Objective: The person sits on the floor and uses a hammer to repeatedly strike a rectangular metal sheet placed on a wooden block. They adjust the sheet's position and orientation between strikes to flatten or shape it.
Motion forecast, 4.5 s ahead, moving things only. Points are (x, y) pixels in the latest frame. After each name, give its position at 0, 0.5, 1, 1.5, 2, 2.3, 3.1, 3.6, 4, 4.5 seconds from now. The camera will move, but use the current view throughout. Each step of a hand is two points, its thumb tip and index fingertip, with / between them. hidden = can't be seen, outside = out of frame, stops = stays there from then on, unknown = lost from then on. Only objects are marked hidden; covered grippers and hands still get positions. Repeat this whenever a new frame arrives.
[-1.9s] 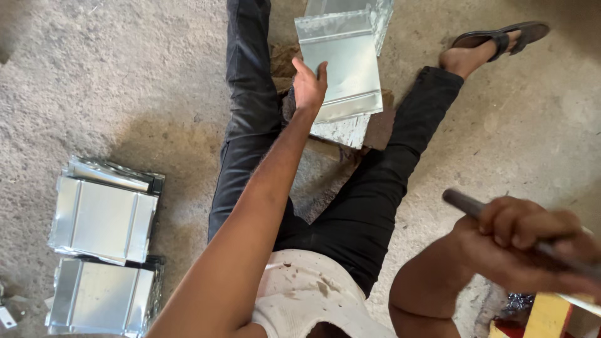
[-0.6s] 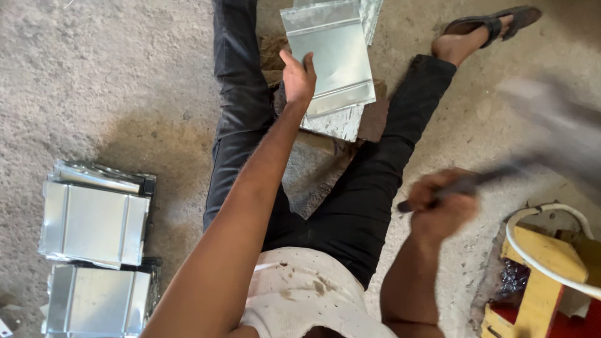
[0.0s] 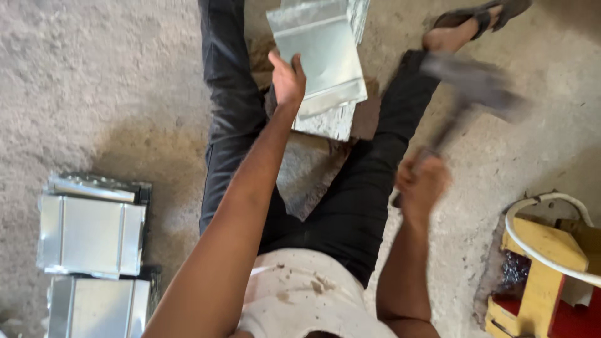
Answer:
ribbed rectangular metal sheet: (317, 56) (313, 57) (301, 60) (301, 61) (301, 68) (298, 65) (298, 60) (301, 65) stops
ball-peen hammer: (453, 124) (364, 123) (406, 138) (366, 119) (391, 114) (371, 116) (373, 118) (386, 124) (363, 127) (399, 134)
left hand: (297, 56)/(280, 50) (294, 55)/(280, 51) (277, 60)/(260, 58) (276, 61)/(257, 58) (277, 65)/(260, 62) (276, 66)/(261, 63) (277, 62)/(258, 59) (278, 68)/(261, 65) stops
right hand: (440, 157)/(418, 162) (363, 144)/(357, 154) (381, 151)/(370, 147) (369, 138)/(365, 147) (383, 137)/(372, 151) (371, 131)/(366, 143) (375, 132)/(370, 146) (377, 140)/(368, 148) (365, 148)/(358, 159) (372, 156)/(367, 160)

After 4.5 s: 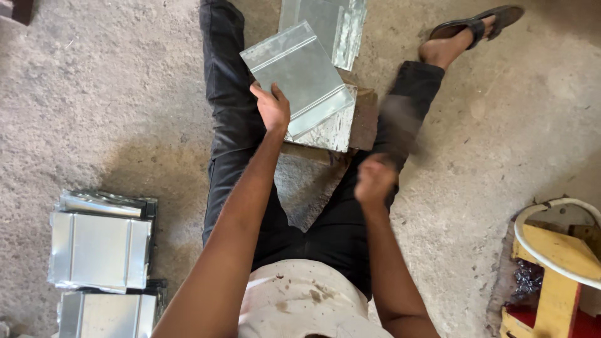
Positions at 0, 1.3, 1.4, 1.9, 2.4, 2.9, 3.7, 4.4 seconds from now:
ball-peen hammer: (393, 143) (362, 136) (409, 125) (365, 131) (340, 144) (443, 186) (325, 150) (329, 149)
right hand: (368, 165)/(363, 169) (362, 161)/(358, 167) (404, 161)/(389, 175) (360, 159)/(360, 168) (345, 165)/(344, 170) (398, 188)/(385, 178) (339, 170)/(335, 174) (346, 168)/(338, 178)

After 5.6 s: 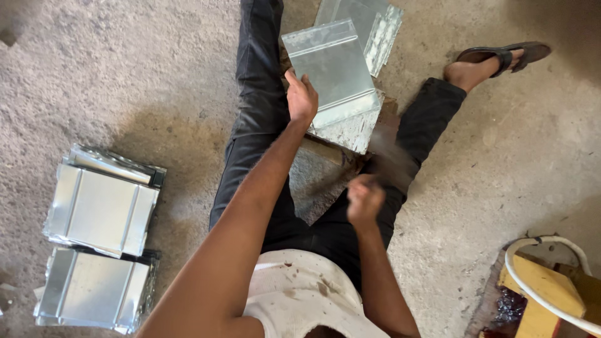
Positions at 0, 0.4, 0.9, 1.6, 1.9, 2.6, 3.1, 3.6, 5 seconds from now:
ribbed rectangular metal sheet: (331, 73) (323, 80) (314, 101) (332, 127) (326, 135) (304, 130) (307, 129) (304, 122) (307, 113)
ball-peen hammer: (383, 169) (356, 174) (369, 180) (369, 177) (373, 175) (442, 158) (407, 143) (382, 147) (398, 156)
left hand: (305, 75)/(293, 68) (298, 77)/(287, 71) (301, 114)/(294, 112) (329, 167)/(335, 160) (312, 116)/(283, 88) (271, 133)/(253, 99) (276, 130)/(258, 98) (272, 125)/(255, 97) (273, 115)/(259, 88)
right hand: (360, 183)/(355, 174) (357, 193)/(351, 200) (365, 184)/(355, 191) (369, 183)/(353, 187) (374, 181)/(364, 173) (414, 181)/(434, 160) (391, 167)/(402, 152) (373, 168)/(385, 156) (385, 182)/(394, 169)

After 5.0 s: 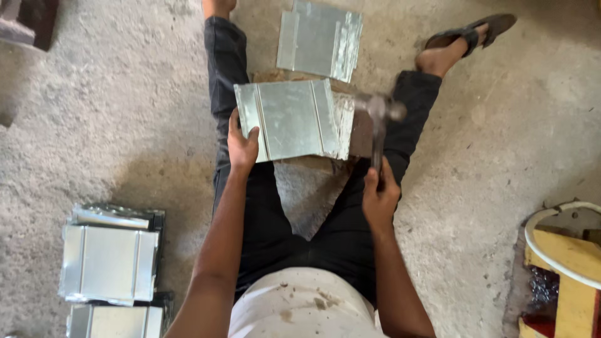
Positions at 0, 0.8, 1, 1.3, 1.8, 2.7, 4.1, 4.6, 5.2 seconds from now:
ribbed rectangular metal sheet: (286, 120) (284, 116) (285, 117) (285, 119) (289, 121) (285, 116) (285, 105) (290, 114) (287, 116)
ball-peen hammer: (377, 143) (382, 144) (362, 145) (358, 143) (365, 139) (375, 146) (351, 159) (355, 159) (340, 158)
left hand: (255, 128)/(238, 107) (253, 124)/(234, 103) (253, 125)/(234, 103) (253, 128)/(236, 105) (256, 127)/(240, 106) (254, 124)/(236, 103) (263, 120)/(229, 97) (272, 127)/(236, 106) (265, 131)/(233, 110)
right hand: (370, 170)/(377, 156) (373, 167)/(380, 154) (361, 164)/(371, 154) (360, 161)/(369, 152) (359, 157)/(368, 146) (374, 165)/(383, 154) (340, 180)/(350, 168) (346, 183)/(358, 169) (335, 177)/(336, 176)

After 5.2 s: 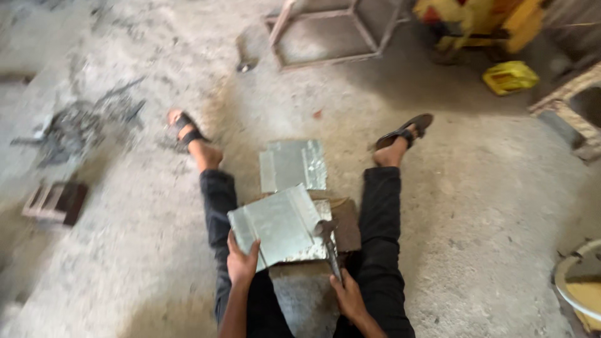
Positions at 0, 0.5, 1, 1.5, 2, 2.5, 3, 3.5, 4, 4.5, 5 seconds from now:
ribbed rectangular metal sheet: (277, 226) (272, 216) (278, 212) (278, 212) (279, 213) (275, 214) (274, 215) (276, 215) stops
ball-peen hammer: (332, 255) (341, 258) (322, 265) (351, 249) (345, 258) (516, 315) (398, 222) (327, 252) (505, 325) (463, 233) (332, 240)
left hand: (259, 243)/(230, 231) (250, 228)/(235, 220) (258, 223)/(242, 214) (258, 224)/(241, 215) (258, 228)/(242, 217) stops
right hand: (332, 275)/(333, 275) (344, 278)/(336, 289) (327, 284)/(329, 296) (352, 271)/(349, 282) (356, 285)/(352, 281) (470, 306)/(437, 278) (395, 255)/(384, 270) (340, 274)/(339, 286) (464, 302)/(439, 272) (431, 255)/(416, 257) (338, 263)/(338, 277)

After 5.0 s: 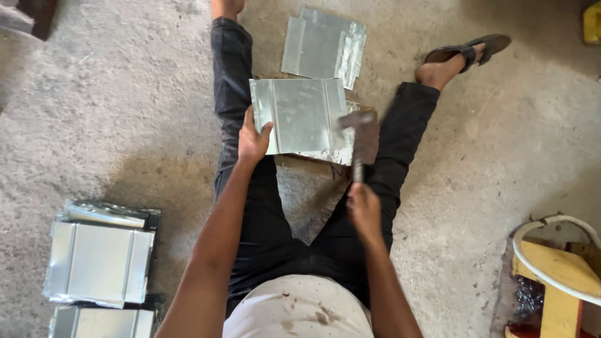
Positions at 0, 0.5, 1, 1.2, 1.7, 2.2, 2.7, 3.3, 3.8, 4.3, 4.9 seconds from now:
ribbed rectangular metal sheet: (300, 115) (301, 119) (300, 115) (301, 118) (303, 118) (305, 121) (301, 122) (302, 126) (305, 127) (299, 132) (303, 129)
ball-peen hammer: (358, 158) (498, 265) (549, 234) (525, 296) (553, 204) (360, 149) (423, 189) (534, 274) (494, 153) (344, 148) (350, 151)
left hand: (270, 122)/(253, 102) (271, 127)/(255, 107) (271, 128)/(253, 108) (272, 128)/(254, 109) (272, 128)/(255, 108) (272, 128)/(255, 109) (270, 132)/(253, 113) (271, 137)/(254, 118) (272, 138)/(256, 120) (268, 138)/(250, 120) (272, 142)/(255, 124)
right hand: (358, 184)/(353, 196) (442, 246)/(428, 219) (501, 243)/(467, 201) (474, 267)/(458, 231) (521, 233)/(486, 193) (369, 178)/(361, 189) (373, 185)/(369, 176) (486, 261)/(467, 223) (457, 186)/(437, 183) (356, 173)/(348, 188) (350, 174)/(348, 180)

